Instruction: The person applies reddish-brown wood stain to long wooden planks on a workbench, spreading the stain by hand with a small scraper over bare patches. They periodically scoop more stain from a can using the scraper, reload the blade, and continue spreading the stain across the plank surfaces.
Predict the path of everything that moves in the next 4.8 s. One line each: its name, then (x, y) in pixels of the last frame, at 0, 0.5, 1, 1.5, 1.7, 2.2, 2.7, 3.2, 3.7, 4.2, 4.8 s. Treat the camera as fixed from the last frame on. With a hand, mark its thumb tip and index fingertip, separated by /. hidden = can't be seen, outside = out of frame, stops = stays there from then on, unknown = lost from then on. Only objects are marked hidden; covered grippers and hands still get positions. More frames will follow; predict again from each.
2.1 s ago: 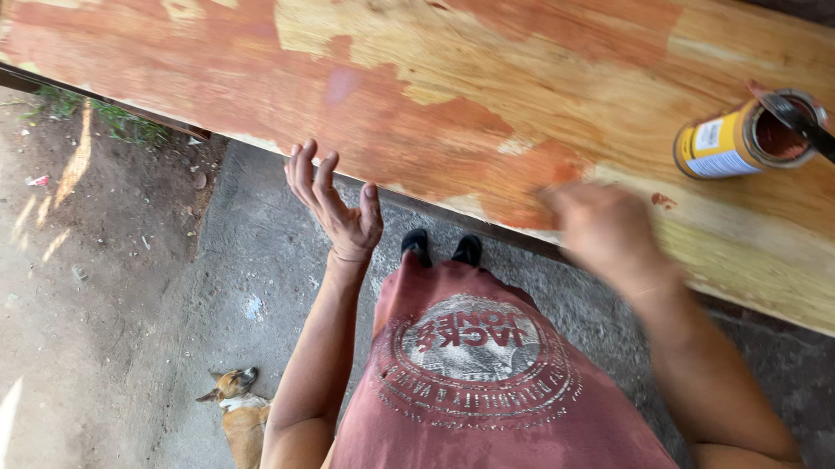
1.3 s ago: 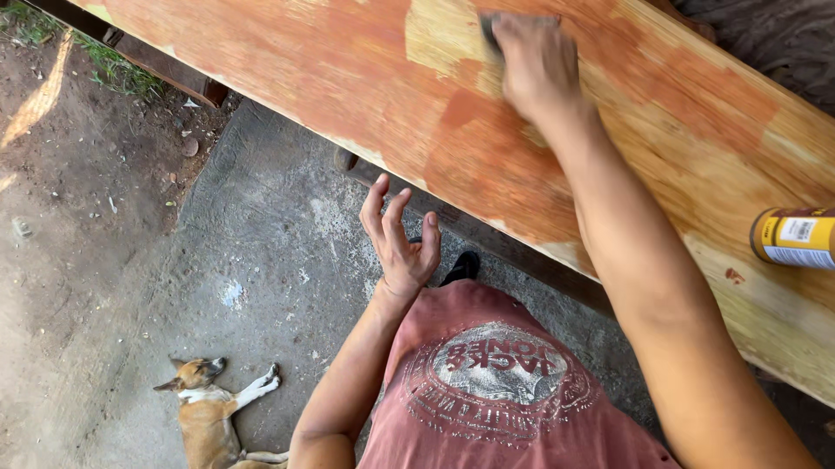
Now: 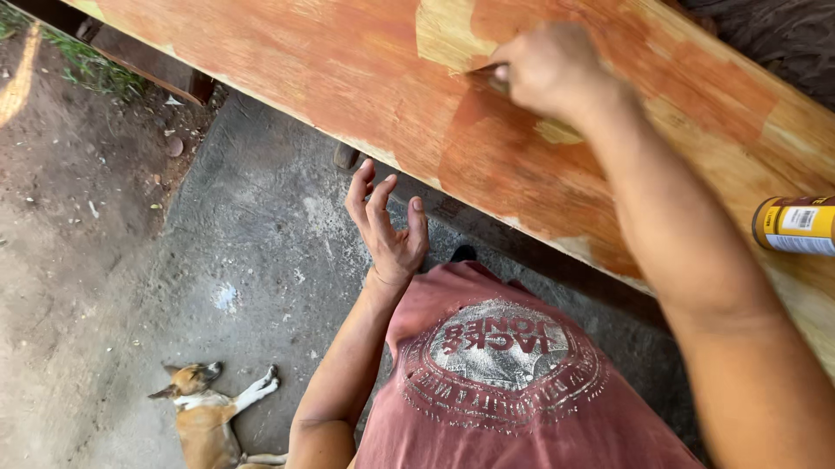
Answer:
small dark square scraper: (485, 69) (565, 256) (606, 268) (611, 233) (601, 179) (595, 221) (747, 264) (686, 238) (668, 230) (680, 272) (618, 280)
left hand: (414, 200)/(391, 178) (437, 201)/(423, 177) (469, 200)/(462, 173) (523, 146)/(516, 122) (576, 111)/(538, 84) (573, 125)/(535, 79) (570, 125)/(531, 78) stops
right hand: (507, 62)/(494, 62) (587, 243)/(556, 232) (617, 277)/(592, 261) (618, 242)/(599, 230) (619, 201)/(607, 187) (618, 239)/(613, 221) (741, 276)/(740, 261) (694, 265)/(698, 241) (680, 239)/(673, 244) (675, 293)/(672, 281) (649, 305)/(644, 286)

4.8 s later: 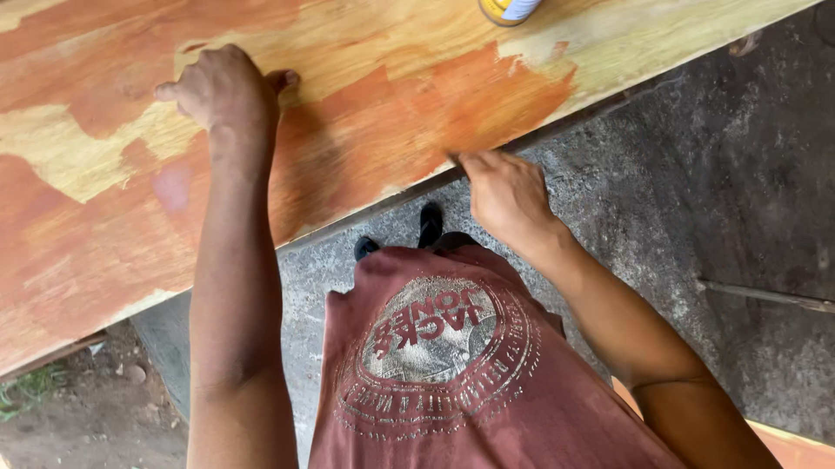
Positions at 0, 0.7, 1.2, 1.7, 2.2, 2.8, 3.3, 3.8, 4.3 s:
small dark square scraper: (458, 160) (642, 74) (679, 4) outside outside outside outside outside outside
yellow can of wood stain: (509, 9) (509, 9) outside (312, 22) (314, 34) (316, 29) (306, 31) (304, 31) (304, 48)
left hand: (297, 87)/(235, 93) (535, 37)/outside (502, 0)/outside (320, 30)/outside (327, 58)/outside (328, 58)/(262, 11) (321, 51)/(258, 21) (318, 44)/(263, 25) (307, 33)/(258, 31)
right hand: (495, 155)/(481, 144) (635, 79)/(634, 55) (688, 15)/outside outside outside outside outside outside outside

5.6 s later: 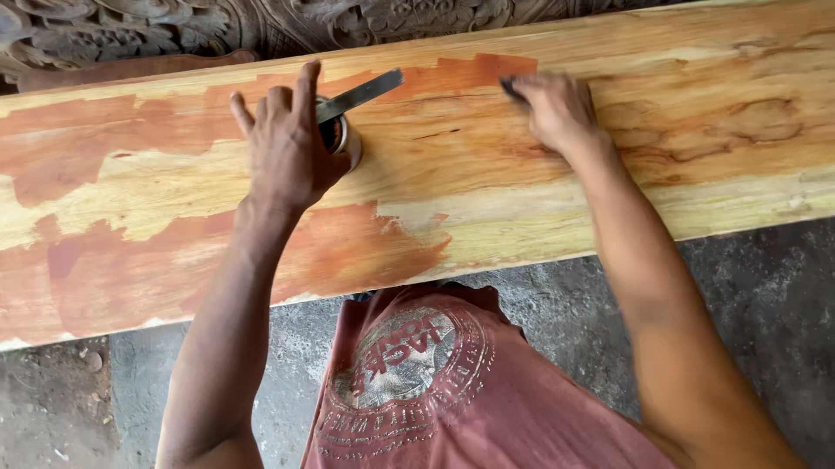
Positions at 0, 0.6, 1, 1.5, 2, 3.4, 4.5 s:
small dark square scraper: (514, 89) (564, 54) (494, 49) (421, 246) (296, 246) (287, 73) (320, 91)
yellow can of wood stain: (338, 134) (360, 128) (353, 139) stops
long metal stirring blade: (355, 96) (384, 91) (366, 97) (366, 97) (366, 97) (339, 97) (408, 74)
left hand: (346, 141)/(310, 59) (378, 151)/(339, 67) (348, 223)/(340, 246) (422, 286)/(398, 249) (273, 258)/(284, 265) (269, 90)/(274, 92) (297, 113)/(304, 115)
right hand: (536, 85)/(527, 77) (560, 82)/(555, 78) (505, 71)/(508, 71) (447, 237)/(444, 231) (410, 110)/(384, 80) (348, 85)/(365, 74) (445, 61)/(452, 68)

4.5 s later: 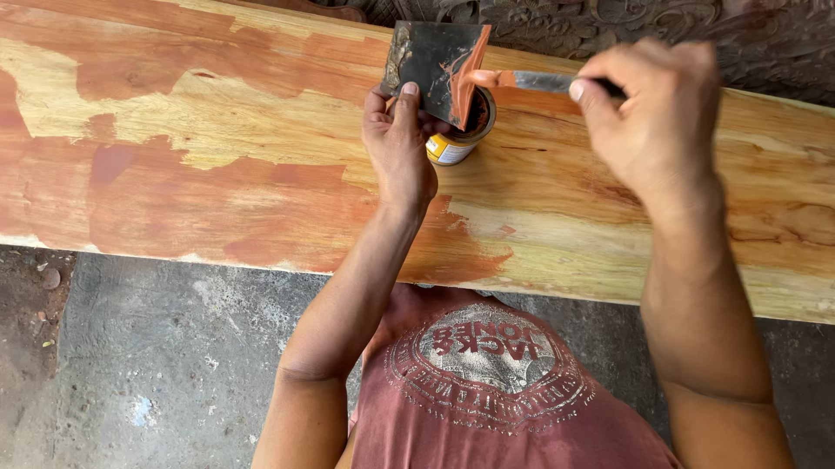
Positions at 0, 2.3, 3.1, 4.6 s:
small dark square scraper: (436, 72) (499, 258) (474, 197) hidden
right hand: (583, 81)/(589, 89) (512, 258)/(493, 240) (489, 225)/(479, 208) (563, 228)/(562, 230)

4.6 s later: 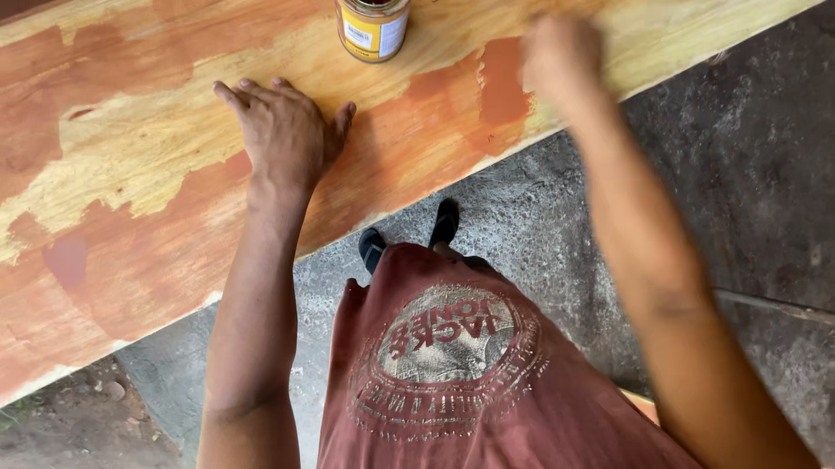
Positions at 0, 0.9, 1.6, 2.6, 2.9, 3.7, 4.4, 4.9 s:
small dark square scraper: hidden (584, 17) (476, 148) (471, 168) (516, 139) (454, 133) (684, 42) outside
yellow can of wood stain: (373, 25) (373, 25) (373, 25) (373, 25) (373, 25) (373, 25) outside outside
left hand: (347, 104)/(272, 73) (349, 105)/(270, 73) (340, 99)/(269, 77) (339, 101)/(274, 71) (339, 106)/(272, 71) (337, 110)/(268, 76) (378, 26)/(329, 6) (397, 12)/outside
right hand: (534, 57)/(533, 60) (568, 34)/(564, 36) (498, 169)/(494, 136) (483, 163)/(466, 164) (523, 144)/(497, 149) (469, 136)/(449, 130) (686, 38)/(684, 18) outside

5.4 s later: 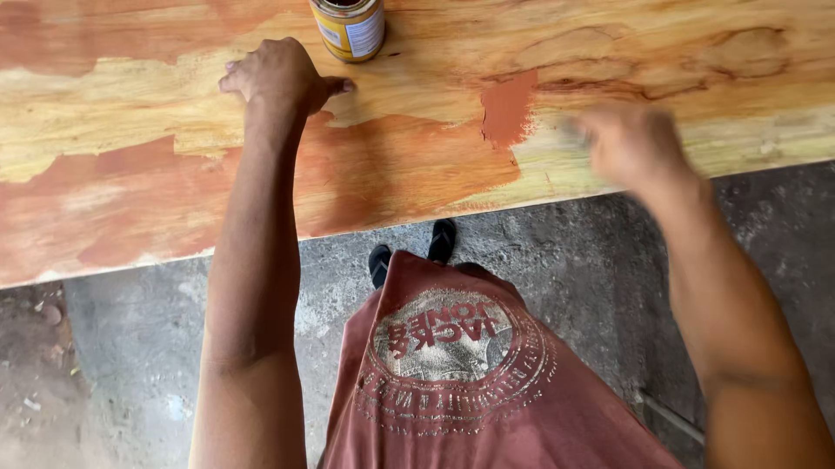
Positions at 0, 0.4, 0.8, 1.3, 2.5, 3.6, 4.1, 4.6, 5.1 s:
small dark square scraper: (574, 129) (485, 173) (527, 197) (513, 155) (567, 150) (575, 144) (500, 150) (491, 209) (516, 183)
left hand: (353, 94)/(284, 73) (354, 88)/(280, 47) (353, 89)/(282, 63) (356, 87)/(274, 61) (351, 92)/(282, 71) (354, 85)/(290, 56) (352, 81)/(301, 65) (355, 86)/(298, 63) (349, 75)/(293, 52)
right hand: (572, 127)/(557, 125) (509, 160)/(490, 153) (549, 194)/(526, 176) (547, 149)/(542, 152) (572, 169)/(569, 148) (566, 156)/(567, 166) (493, 166)/(487, 154) (496, 217)/(476, 219) (524, 184)/(515, 169)

